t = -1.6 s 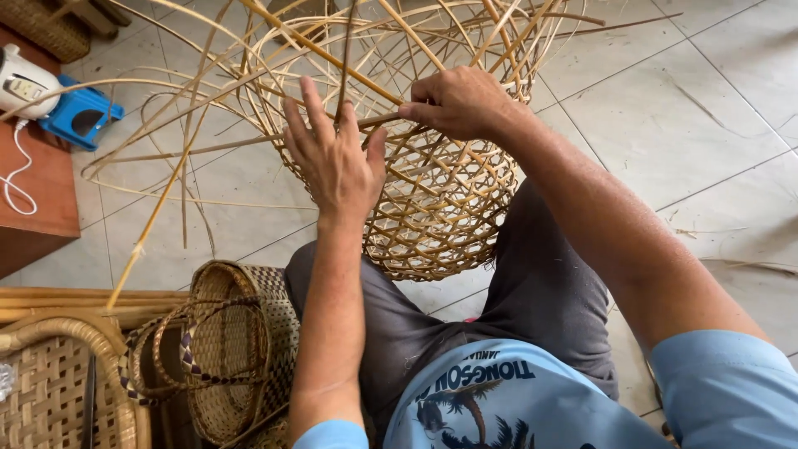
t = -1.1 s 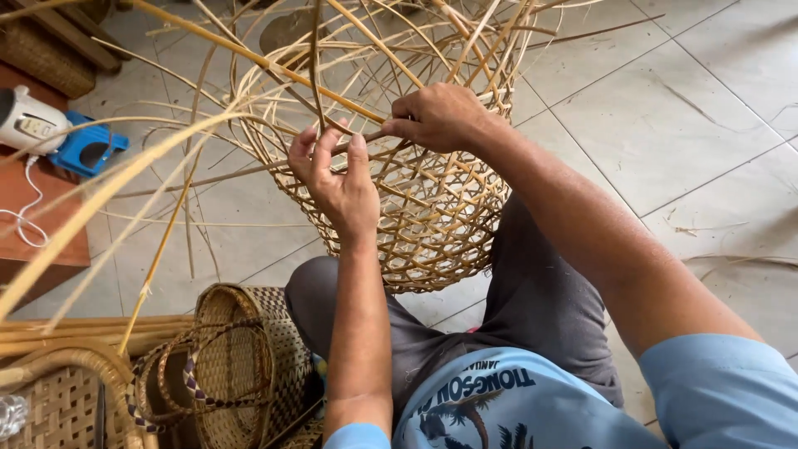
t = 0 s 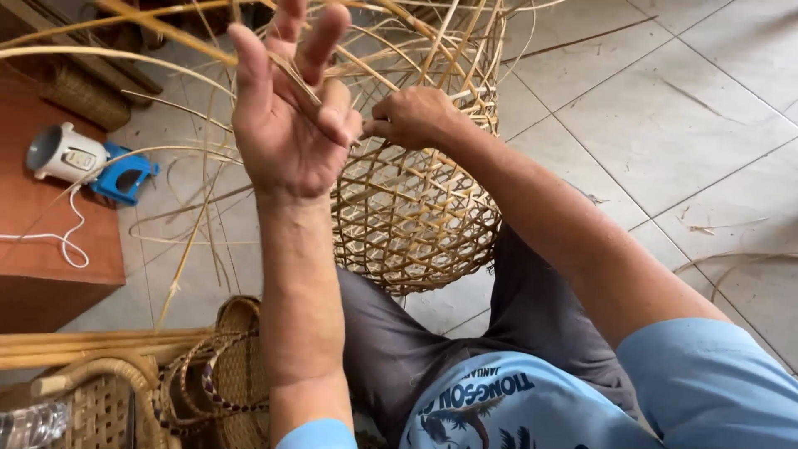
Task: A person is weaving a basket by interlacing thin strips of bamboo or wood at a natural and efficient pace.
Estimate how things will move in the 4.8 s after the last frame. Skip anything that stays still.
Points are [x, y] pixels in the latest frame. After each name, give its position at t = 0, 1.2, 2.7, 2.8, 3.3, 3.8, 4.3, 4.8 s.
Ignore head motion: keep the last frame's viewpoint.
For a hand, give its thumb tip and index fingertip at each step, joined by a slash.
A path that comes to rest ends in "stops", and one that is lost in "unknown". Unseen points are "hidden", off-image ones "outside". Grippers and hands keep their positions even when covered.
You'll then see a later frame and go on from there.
unfinished open-weave bamboo basket: [405, 181] [398, 182] [397, 183] [390, 181] [386, 175] [386, 173] [388, 171] [400, 169]
left hand: [241, 44]/[306, 11] [346, 39]/[313, 18] [357, 138]/[360, 114] [363, 140]/[368, 116] [384, 137]/[387, 107] [359, 148]/[355, 136] [349, 150]/[330, 128] [358, 147]/[339, 122]
right hand: [366, 127]/[395, 134] [357, 137]/[389, 139] [480, 154]/[487, 100] [482, 153]/[480, 103] [463, 128]/[461, 90] [408, 138]/[393, 117] [416, 134]/[384, 95] [482, 112]/[459, 88]

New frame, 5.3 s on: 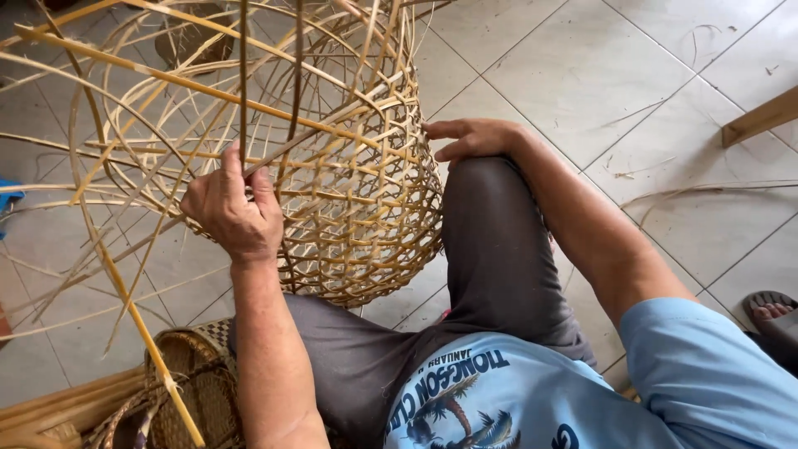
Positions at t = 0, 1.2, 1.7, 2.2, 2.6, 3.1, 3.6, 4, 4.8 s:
unfinished open-weave bamboo basket: [334, 181] [316, 192] [319, 183] [329, 177] [335, 175] [339, 169] [315, 187] [317, 191] [340, 175]
left hand: [265, 163]/[239, 134] [274, 155]/[254, 120] [279, 149]/[269, 133] [280, 146]/[268, 133] [274, 145]/[265, 136] [274, 141]/[267, 133] [270, 143]/[260, 131] [274, 140]/[268, 131] [284, 135]/[269, 135]
right hand: [440, 150]/[424, 132] [302, 130]/[306, 128] [330, 108]/[321, 109] [351, 81]/[334, 70] [468, 28]/[461, 17] [467, 31]/[461, 20] [319, 143]/[286, 127] [291, 121]/[277, 103] [318, 113]/[306, 113]

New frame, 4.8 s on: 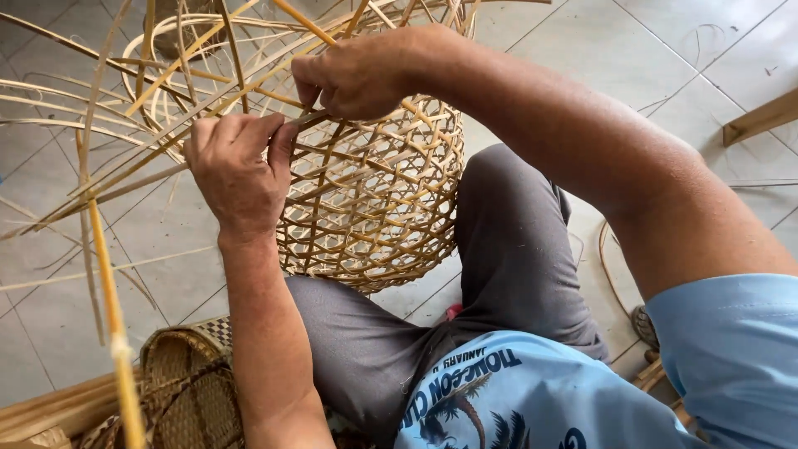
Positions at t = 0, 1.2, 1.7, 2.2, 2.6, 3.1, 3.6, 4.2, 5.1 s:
unfinished open-weave bamboo basket: [355, 162] [341, 170] [336, 169] [345, 167] [356, 167] [356, 168] [341, 183] stops
left hand: [298, 118]/[282, 118] [278, 100]/[218, 87] [57, 108]/outside [18, 389]/[9, 348] [277, 160]/[273, 134] [226, 83]/[239, 74] [257, 59]/[283, 46] [271, 117]/[253, 135] [225, 83]/[214, 75]
right hand: [335, 96]/[320, 97] [308, 112]/[323, 117] [309, 105]/[330, 115] [298, 98]/[329, 110] [305, 99]/[336, 112] [301, 106]/[332, 117] [305, 118]/[332, 127] stops

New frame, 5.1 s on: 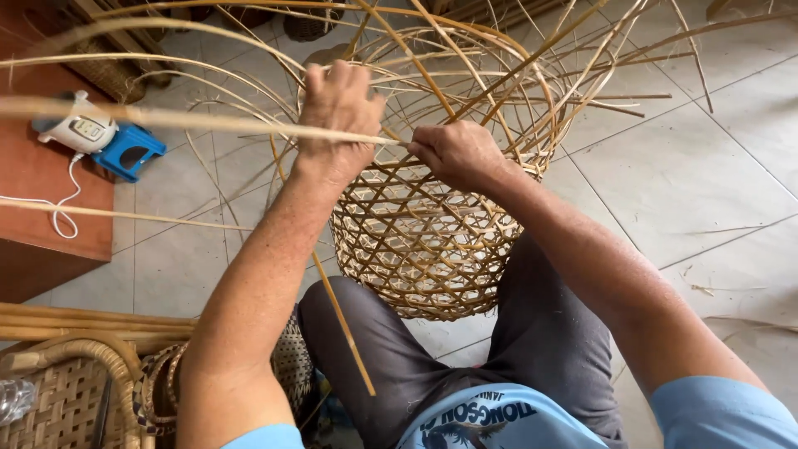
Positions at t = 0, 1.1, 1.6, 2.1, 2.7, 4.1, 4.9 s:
unfinished open-weave bamboo basket: [426, 200] [428, 191] [427, 188] [426, 196] [434, 185] [424, 192] [423, 195]
left hand: [364, 101]/[358, 93] [375, 56]/[347, 63] [311, 168]/[307, 169] [298, 299]/[295, 300] [235, 167]/[181, 177] [398, 115]/[372, 110] [390, 166]/[398, 129]
right hand: [412, 144]/[429, 154] [421, 150]/[429, 157] [413, 154]/[428, 160] [412, 148]/[425, 160] [417, 136]/[433, 152] [422, 156]/[424, 166] [412, 148]/[438, 158]

